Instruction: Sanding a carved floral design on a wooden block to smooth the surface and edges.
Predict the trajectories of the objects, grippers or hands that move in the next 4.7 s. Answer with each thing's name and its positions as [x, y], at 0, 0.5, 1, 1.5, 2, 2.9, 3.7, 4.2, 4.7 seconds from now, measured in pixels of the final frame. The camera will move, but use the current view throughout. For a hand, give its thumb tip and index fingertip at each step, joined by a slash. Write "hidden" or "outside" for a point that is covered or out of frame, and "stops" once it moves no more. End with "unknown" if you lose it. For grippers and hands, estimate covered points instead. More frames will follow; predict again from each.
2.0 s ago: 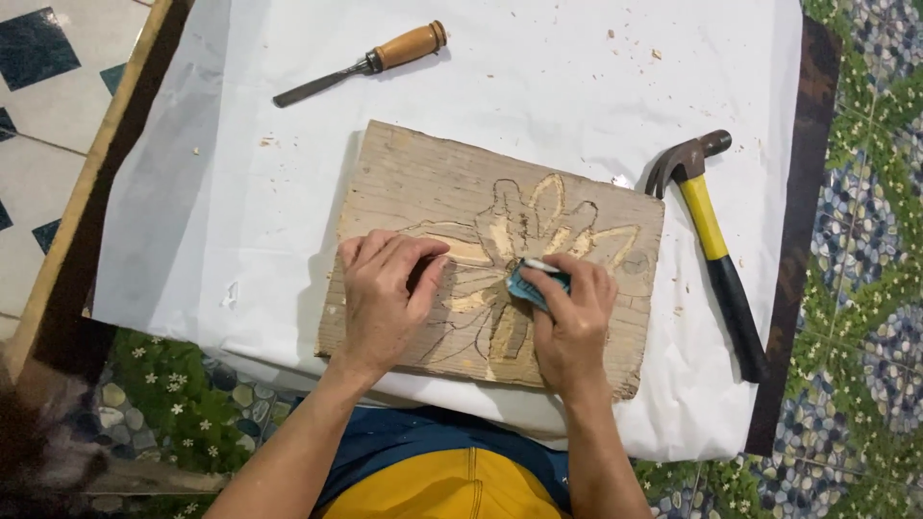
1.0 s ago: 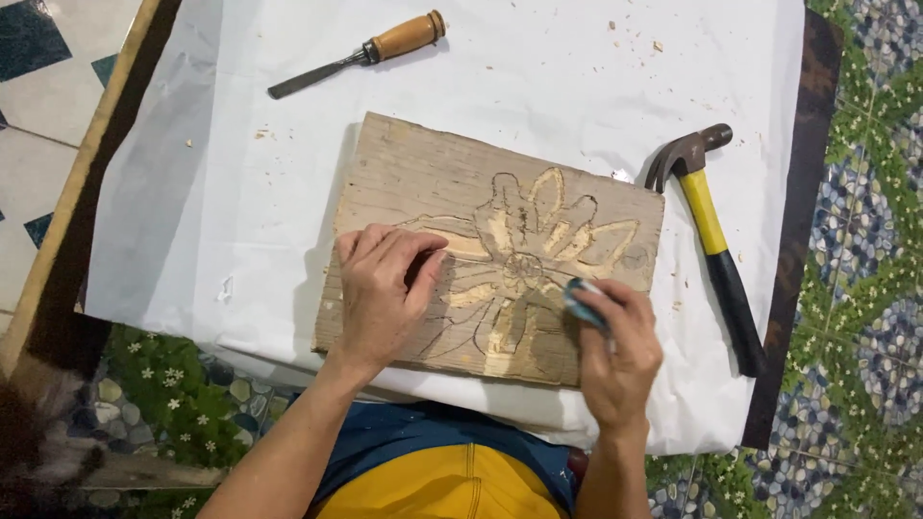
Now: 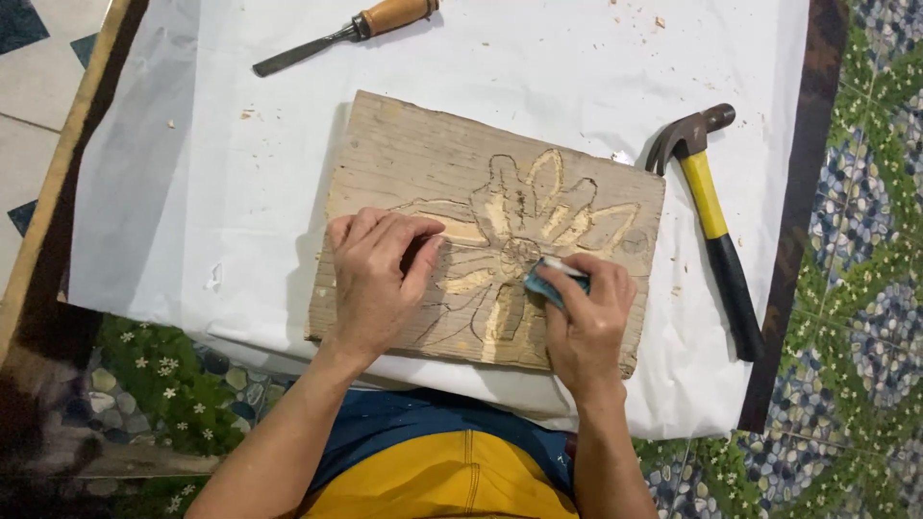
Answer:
folded blue sandpaper: [552, 280] [555, 259] [541, 249] [520, 273] [511, 282] [534, 271] [518, 333] [538, 267] [524, 261]
right hand: [544, 284]/[534, 277] [533, 259]/[540, 249] [531, 249]/[525, 244] [498, 275]/[499, 272] [496, 283]/[491, 275] [526, 269]/[519, 267] [512, 336]/[498, 336] [532, 271]/[522, 264] [514, 259]/[509, 259]

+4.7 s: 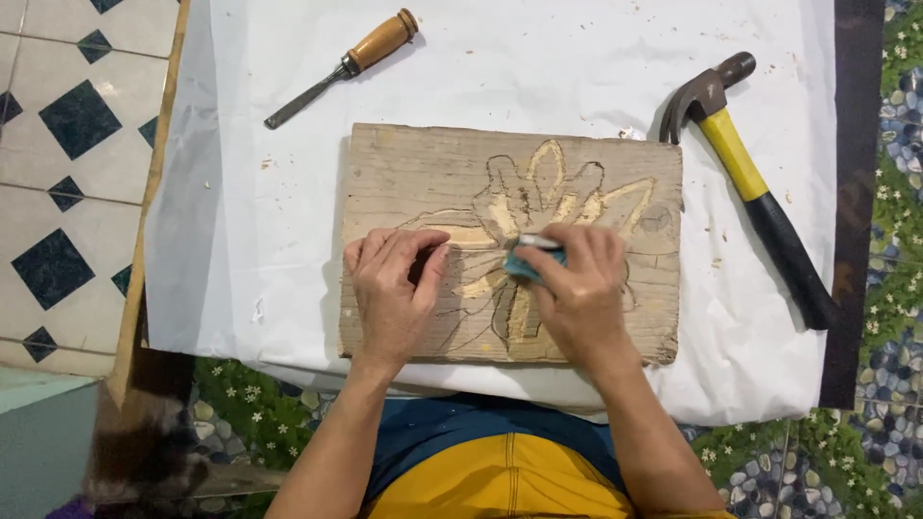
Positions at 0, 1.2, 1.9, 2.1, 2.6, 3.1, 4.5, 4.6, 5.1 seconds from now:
folded blue sandpaper: [532, 258] [571, 244] [556, 287] [547, 298] [563, 274] [529, 265] [564, 269] [533, 272] [536, 249]
right hand: [521, 258]/[517, 259] [566, 243]/[557, 239] [551, 290]/[537, 283] [542, 300]/[529, 298] [559, 279]/[543, 272] [518, 263]/[514, 268] [558, 271]/[551, 267] [525, 272]/[515, 268] [524, 249]/[520, 248]

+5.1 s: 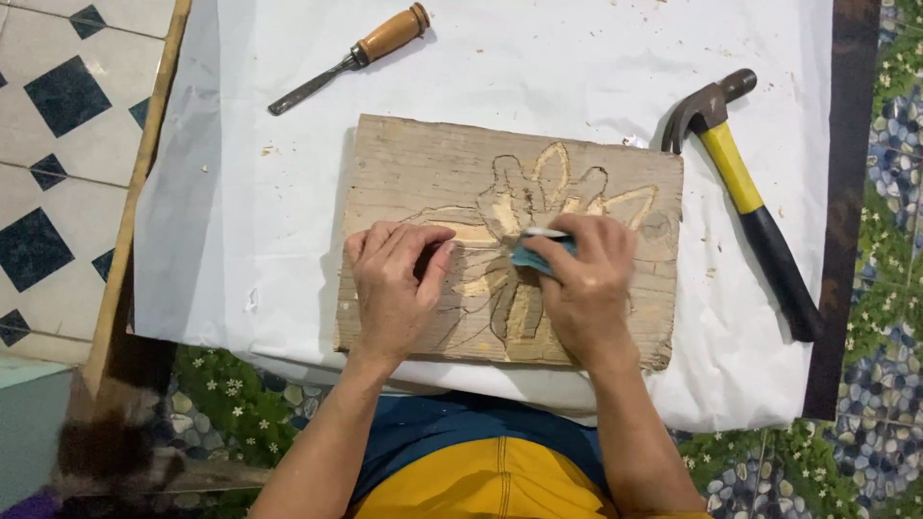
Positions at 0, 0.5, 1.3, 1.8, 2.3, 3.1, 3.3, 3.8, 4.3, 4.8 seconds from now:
folded blue sandpaper: [539, 251] [575, 277] [570, 276] [552, 272] [573, 275] [568, 258] [557, 265] [567, 259] [546, 246] [583, 267]
right hand: [528, 250]/[524, 248] [569, 271]/[559, 274] [558, 281]/[550, 271] [549, 290]/[540, 267] [568, 287]/[560, 269] [564, 246]/[557, 237] [558, 265]/[546, 250] [556, 268]/[546, 261] [538, 242]/[537, 240] [578, 261]/[563, 257]

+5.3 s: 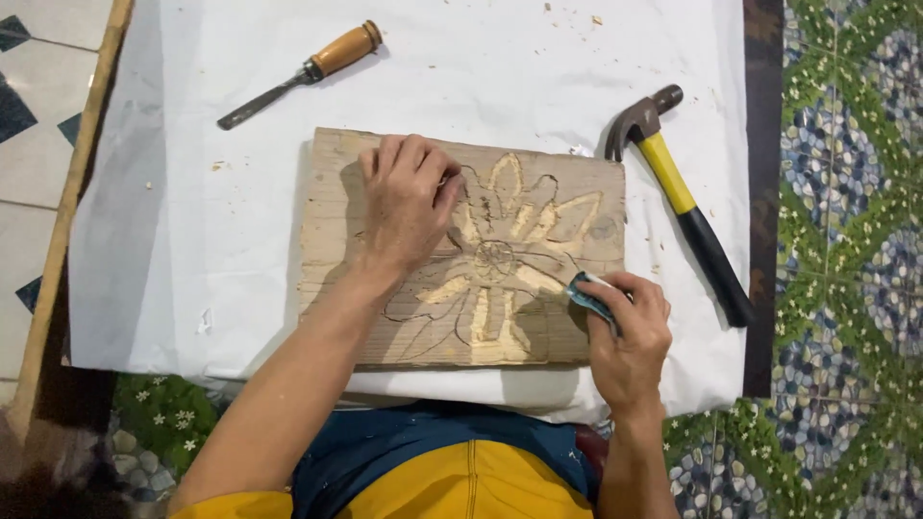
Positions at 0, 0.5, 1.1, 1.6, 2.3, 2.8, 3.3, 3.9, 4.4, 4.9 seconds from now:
folded blue sandpaper: [593, 296] [535, 263] [541, 258] [575, 267] [563, 245] [555, 235] [565, 237] [543, 244] [509, 262] [561, 254]
right hand: [585, 302]/[572, 287] [533, 264]/[517, 259] [543, 262]/[530, 256] [564, 269]/[557, 258] [565, 257]/[554, 238] [551, 249]/[545, 231] [572, 250]/[562, 232] [542, 250]/[527, 238] [500, 261]/[492, 259] [557, 264]/[543, 252]

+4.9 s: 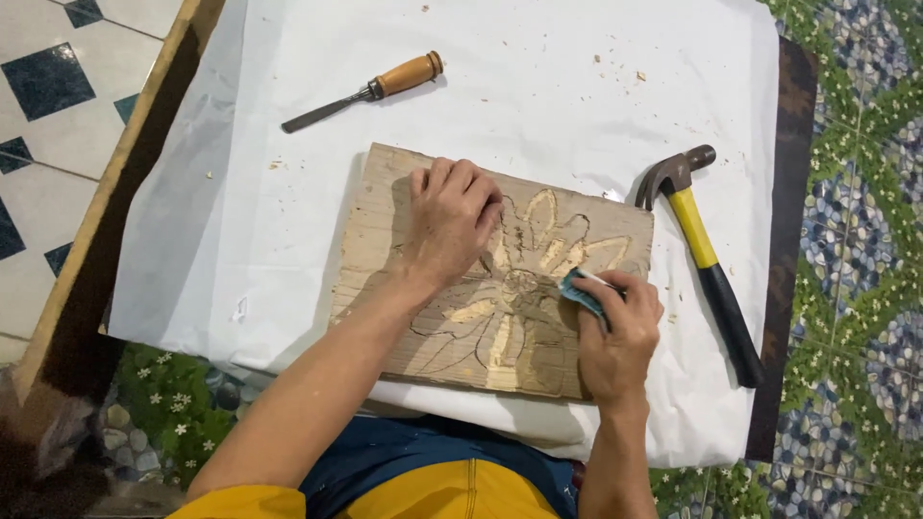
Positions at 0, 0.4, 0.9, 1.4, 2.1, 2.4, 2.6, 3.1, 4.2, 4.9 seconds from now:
folded blue sandpaper: [586, 291] [557, 290] [552, 289] [531, 267] [543, 283] [524, 279] [532, 274] [556, 284] [554, 280] [514, 273]
right hand: [581, 301]/[569, 287] [552, 298]/[543, 285] [544, 288]/[539, 285] [527, 267]/[515, 261] [534, 281]/[527, 282] [522, 280]/[509, 273] [531, 278]/[521, 273] [546, 286]/[537, 280] [548, 282]/[537, 272] [504, 273]/[499, 269]

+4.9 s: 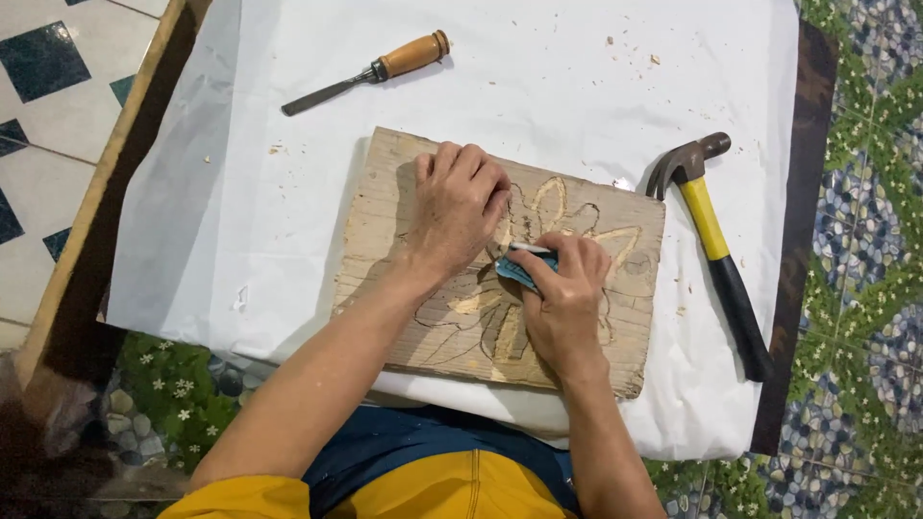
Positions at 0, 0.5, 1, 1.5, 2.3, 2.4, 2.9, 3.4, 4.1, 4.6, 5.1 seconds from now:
folded blue sandpaper: [524, 265] [537, 270] [584, 298] [589, 301] [564, 303] [556, 306] [579, 307] [579, 307] [566, 310] [539, 299] [619, 273]
right hand: [514, 265]/[508, 260] [531, 276]/[523, 269] [574, 303]/[571, 286] [580, 309]/[579, 289] [555, 307]/[545, 297] [551, 308]/[541, 300] [573, 312]/[564, 298] [573, 312]/[564, 298] [558, 316]/[546, 305] [535, 302]/[523, 295] [601, 271]/[598, 261]

